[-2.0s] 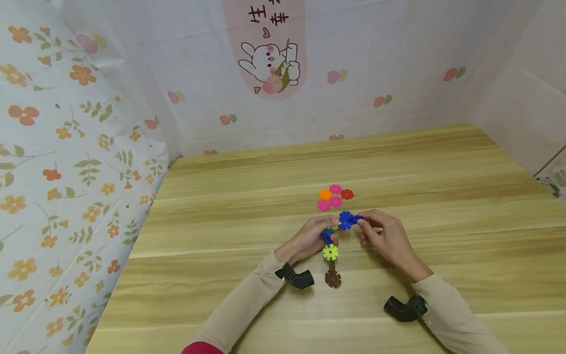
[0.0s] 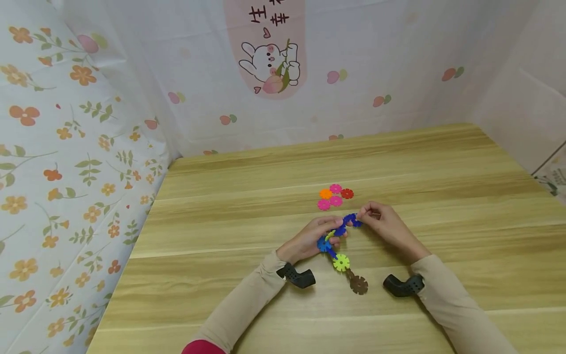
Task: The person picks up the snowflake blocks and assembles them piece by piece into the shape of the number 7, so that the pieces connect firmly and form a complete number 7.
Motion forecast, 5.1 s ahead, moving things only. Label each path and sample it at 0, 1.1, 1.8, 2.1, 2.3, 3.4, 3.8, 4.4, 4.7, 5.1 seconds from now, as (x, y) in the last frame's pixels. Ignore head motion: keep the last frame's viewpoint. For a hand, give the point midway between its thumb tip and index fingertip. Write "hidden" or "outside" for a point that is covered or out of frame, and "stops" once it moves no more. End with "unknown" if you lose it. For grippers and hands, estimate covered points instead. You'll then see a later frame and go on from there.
multicolored snowflake block chain: (329, 248) (329, 249) (325, 252) (325, 251) (324, 253) (322, 260) stops
blue snowflake block: (357, 222) (356, 216) (353, 220) (353, 220) (351, 221) (344, 222) (344, 223) (347, 226) stops
red snowflake block: (348, 194) (348, 194) (348, 194) (348, 194) (348, 194) (348, 192) (355, 201) (360, 211) (359, 213) (356, 219)
right hand: (362, 216) (364, 212) (359, 219) (360, 218) (356, 220) (354, 191) (363, 200) (369, 210) (365, 213) (362, 217)

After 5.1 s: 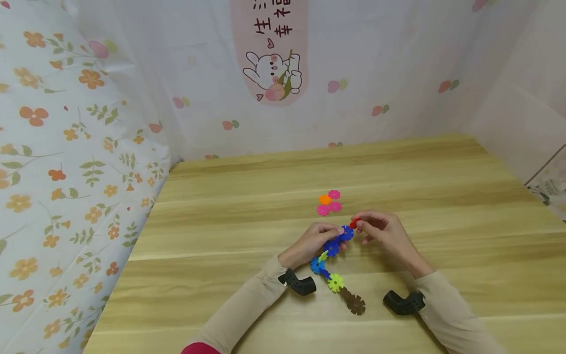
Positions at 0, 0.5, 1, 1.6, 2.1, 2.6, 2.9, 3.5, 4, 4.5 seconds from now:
red snowflake block: (355, 224) (353, 224) (350, 225) (344, 227) stops
pink snowflake block: (335, 206) (335, 206) (335, 206) (335, 206) (335, 206) (336, 206) (341, 207) (349, 209) (346, 213) (344, 217)
left hand: (351, 234) (348, 234) (346, 234) (349, 230) (346, 229) stops
right hand: (361, 222) (356, 223) (354, 226) (350, 225) (353, 210) (341, 207) (348, 206) (357, 213) (354, 215) (348, 218)

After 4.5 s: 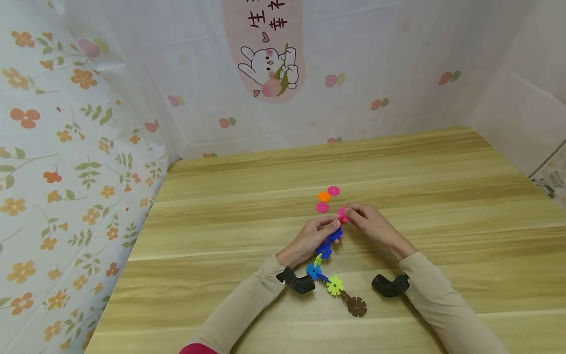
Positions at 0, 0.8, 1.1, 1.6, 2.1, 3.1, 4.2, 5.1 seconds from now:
pink snowflake block: (333, 191) (333, 191) (332, 191) (347, 191) (350, 195) (348, 200) (345, 204) (342, 205)
right hand: (347, 215) (346, 193) (338, 186) (349, 194) (351, 198) (351, 199) (348, 202) (346, 204)

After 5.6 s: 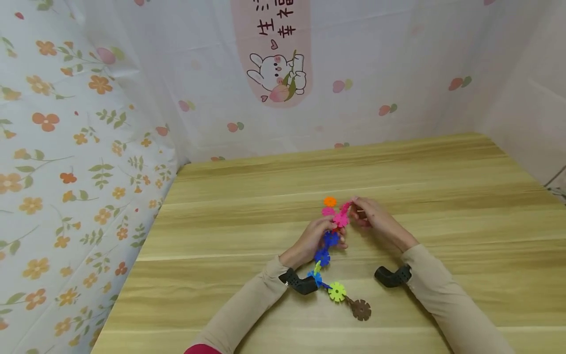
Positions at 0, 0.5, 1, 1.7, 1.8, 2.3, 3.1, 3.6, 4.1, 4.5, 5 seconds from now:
blue snowflake block: (331, 239) (328, 239) (319, 239) (321, 239) (321, 238) (321, 239) (324, 243) stops
red snowflake block: (337, 230) (331, 229) (322, 226) (323, 227) (323, 227) (322, 228) (324, 231) stops
pink snowflake block: (341, 221) (334, 219) (327, 217) (327, 218) (326, 218) (328, 218) (330, 224) (329, 223) (326, 223) stops
pink snowflake block: (345, 209) (337, 207) (326, 205) (326, 206) (326, 206) (328, 207) (331, 212) (330, 212) (328, 212) stops
left hand: (345, 227) (338, 224) (329, 217) (330, 215) (331, 215) (331, 215) (333, 220) (333, 219) (335, 216) (332, 209) (333, 210)
right hand: (352, 205) (338, 197) (345, 193) (336, 190) (336, 190) (334, 190) (335, 197) stops

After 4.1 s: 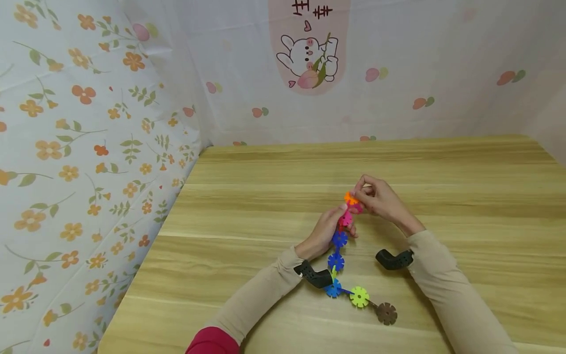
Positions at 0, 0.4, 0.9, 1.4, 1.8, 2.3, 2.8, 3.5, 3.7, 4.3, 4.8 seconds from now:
multicolored snowflake block chain: (335, 267) (334, 265) (334, 266) (332, 267) (333, 266) (332, 267) (332, 268) (347, 268) (348, 269) (341, 272) (338, 272)
pink snowflake block: (358, 208) (358, 208) (358, 208) (358, 208) (358, 208) (358, 208) (358, 208) (358, 208) (358, 208) (362, 204) (364, 196)
left hand: (355, 213) (353, 206) (354, 207) (354, 209) (349, 201) (349, 211) (345, 210) (351, 204) (353, 205) (354, 212) (361, 212)
right hand: (357, 193) (359, 200) (359, 197) (350, 203) (350, 203) (348, 209) (344, 212) (365, 193) (365, 200) (363, 207) (370, 193)

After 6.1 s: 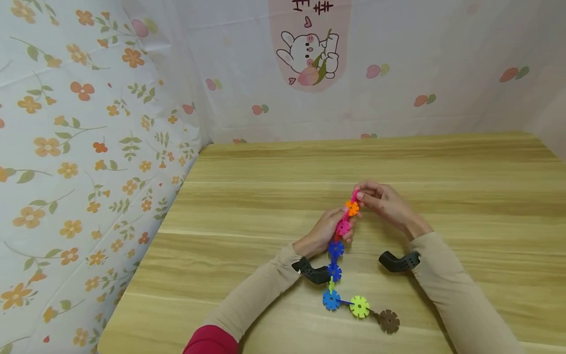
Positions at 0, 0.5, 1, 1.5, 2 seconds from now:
multicolored snowflake block chain: (334, 272) (333, 271) (330, 226) (354, 210) hidden
blue snowflake block: (336, 250) (334, 248) (339, 220) (369, 219) hidden
red snowflake block: (338, 238) (336, 236) (348, 213) (379, 225) hidden
pink snowflake block: (343, 227) (343, 226) (357, 209) (390, 234) hidden
pink snowflake block: (347, 217) (346, 217) (365, 204) (400, 241) hidden
orange snowflake block: (352, 207) (351, 208) (376, 199) (409, 249) hidden
pink snowflake block: (356, 195) (356, 197) (386, 193) (422, 256) hidden
left hand: (359, 214) (355, 211) (346, 267) (320, 218) unknown
right hand: (360, 195) (359, 197) (393, 196) (428, 265) unknown

